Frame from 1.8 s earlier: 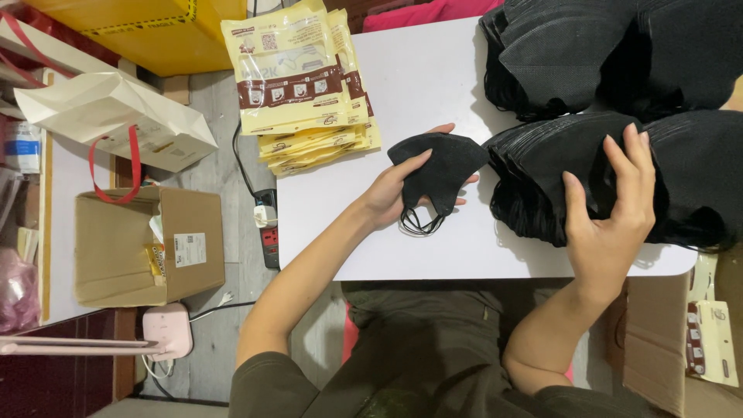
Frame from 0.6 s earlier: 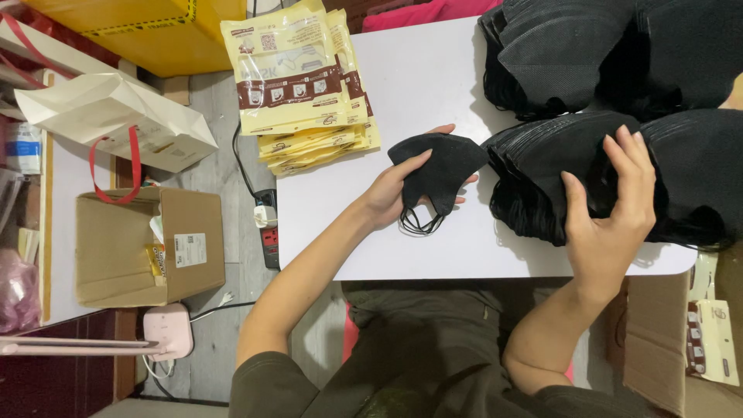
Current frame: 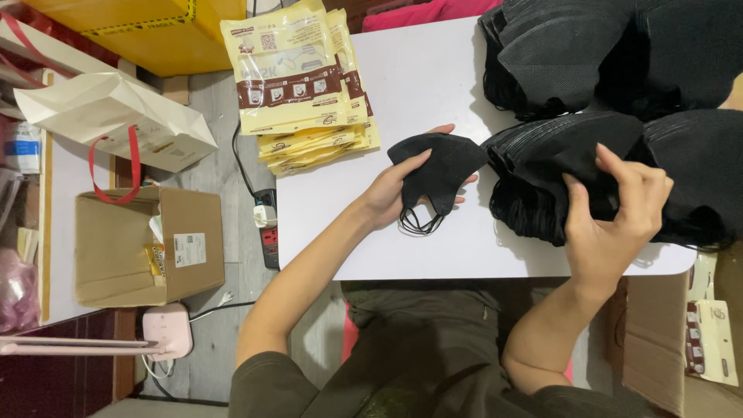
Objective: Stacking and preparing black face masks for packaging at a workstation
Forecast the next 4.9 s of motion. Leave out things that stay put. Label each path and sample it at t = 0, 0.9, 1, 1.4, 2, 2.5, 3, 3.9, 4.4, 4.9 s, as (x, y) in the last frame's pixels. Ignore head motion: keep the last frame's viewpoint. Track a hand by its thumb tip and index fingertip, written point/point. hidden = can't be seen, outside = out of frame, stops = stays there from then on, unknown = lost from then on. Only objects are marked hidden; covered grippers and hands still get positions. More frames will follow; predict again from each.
black folded face mask: (580, 156) (583, 162) (585, 163) (599, 199) (629, 227) (605, 230) (534, 256) (433, 242) (421, 212) (424, 186)
left hand: (432, 152)/(453, 129) (431, 151)/(453, 129) (431, 151)/(453, 128) (431, 151)/(453, 129) (431, 150)/(453, 128) (431, 150)/(453, 129) (428, 147)/(453, 131) (428, 148)/(452, 126) (421, 135)/(442, 131) (388, 129)/(454, 133)
right hand: (576, 171)/(599, 149) (605, 205)/(609, 222) (600, 210)/(605, 224) (605, 194)/(616, 207) (668, 243)/(726, 245) (656, 246)/(684, 233) (596, 251)/(584, 249) (478, 226)/(463, 230) (466, 199)/(452, 208) (463, 182)/(457, 208)

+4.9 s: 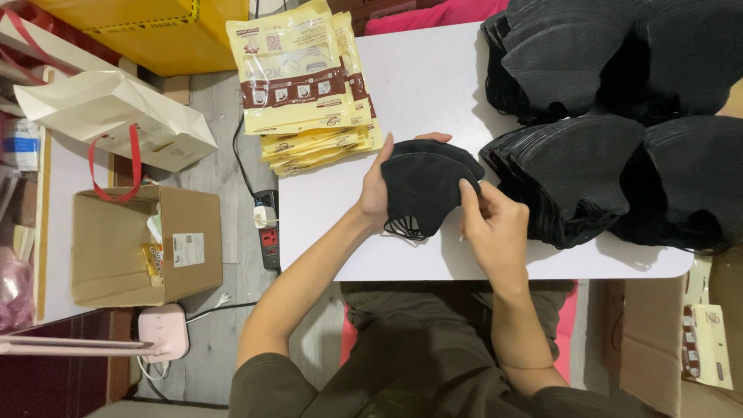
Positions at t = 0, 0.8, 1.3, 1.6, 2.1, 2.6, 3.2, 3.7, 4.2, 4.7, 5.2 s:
small stack of black face masks: (435, 160) (434, 180) (431, 175) (430, 176) (430, 177) (431, 178) (434, 178) (435, 176) (430, 166) stops
black folded face mask: (426, 188) (433, 184) (431, 178) (430, 178) (430, 178) (431, 179) (434, 178) (435, 176) hidden hidden hidden
left hand: (392, 131)/(457, 136) (425, 153)/(451, 144) (422, 148)/(445, 133) (419, 149)/(443, 139) (420, 147)/(445, 140) (424, 151)/(445, 143) (424, 153)/(449, 137) (430, 155)/(450, 141) (426, 148)/(449, 131) stops
right hand: (465, 184)/(459, 210) (468, 173)/(461, 213) (462, 173)/(456, 207) (461, 173)/(452, 209) (460, 174)/(449, 206) (459, 176)/(449, 210) (465, 175)/(454, 211) (465, 180)/(460, 218) (503, 224)/(506, 260) (600, 185)/(604, 190) (586, 176)/(592, 167)

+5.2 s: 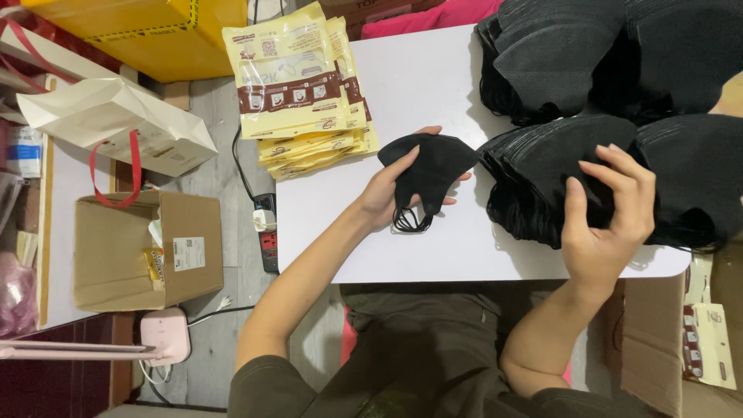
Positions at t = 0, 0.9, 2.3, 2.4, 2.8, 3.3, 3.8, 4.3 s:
right hand: (579, 175)/(584, 166) (560, 175)/(585, 147) (560, 174)/(591, 142) (560, 174)/(591, 142) (560, 174)/(591, 141) (560, 173)/(596, 141) (565, 174)/(587, 151) (583, 188)/(582, 184)

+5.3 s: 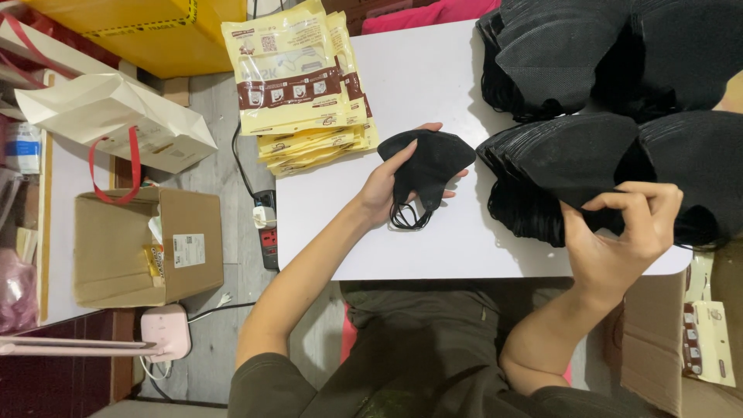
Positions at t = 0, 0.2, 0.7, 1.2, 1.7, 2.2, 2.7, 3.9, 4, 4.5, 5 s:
black folded face mask: (577, 158) (578, 158) (583, 177) (602, 192) (625, 209) (657, 227) (662, 286) (465, 247) (454, 247) (432, 231) (428, 220)
right hand: (573, 188)/(592, 208) (557, 182)/(587, 194) (590, 177)/(598, 183) (619, 189)/(649, 201) (651, 216)/(685, 225) (725, 263)/(694, 285) (733, 307)/(697, 284) (502, 238)/(502, 226) (488, 236)/(490, 227) (474, 219)/(468, 217) (466, 219)/(466, 216)

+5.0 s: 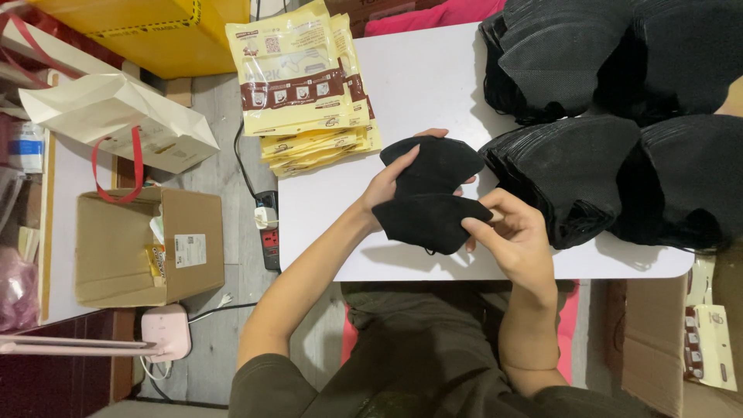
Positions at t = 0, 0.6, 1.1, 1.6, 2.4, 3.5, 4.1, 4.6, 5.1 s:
black folded face mask: (430, 221) (423, 199) (424, 194) (426, 191) (425, 189) (422, 180) (428, 177) stops
left hand: (424, 147)/(453, 132) (417, 143)/(446, 129) (418, 142)/(447, 129) (416, 141)/(449, 129) (398, 133)/(449, 127) (353, 128)/(444, 127) (409, 152)/(448, 131) (411, 142)/(440, 132) (413, 142)/(443, 134)
right hand: (468, 221)/(468, 217) (451, 200)/(453, 200) (453, 195)/(454, 195) (456, 190)/(457, 189) (458, 191)/(459, 187) (456, 178)/(459, 185) (462, 171)/(466, 188) (456, 171)/(464, 197) (452, 165)/(448, 188)

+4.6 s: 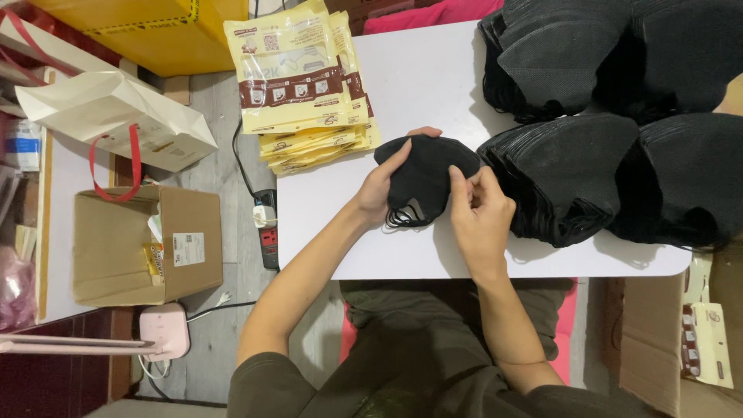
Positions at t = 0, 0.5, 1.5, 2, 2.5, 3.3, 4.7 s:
left hand: (411, 141)/(439, 131) (412, 141)/(443, 133) (420, 152)/(444, 134) (423, 156)/(442, 138) (415, 145)/(434, 121) (417, 147)/(443, 123) (421, 153)/(440, 130)
right hand: (455, 171)/(463, 196) (451, 165)/(447, 187) (457, 161)/(447, 174) (453, 164)/(445, 177) (446, 192)/(453, 216) (586, 188)/(582, 196) (571, 174)/(587, 147)

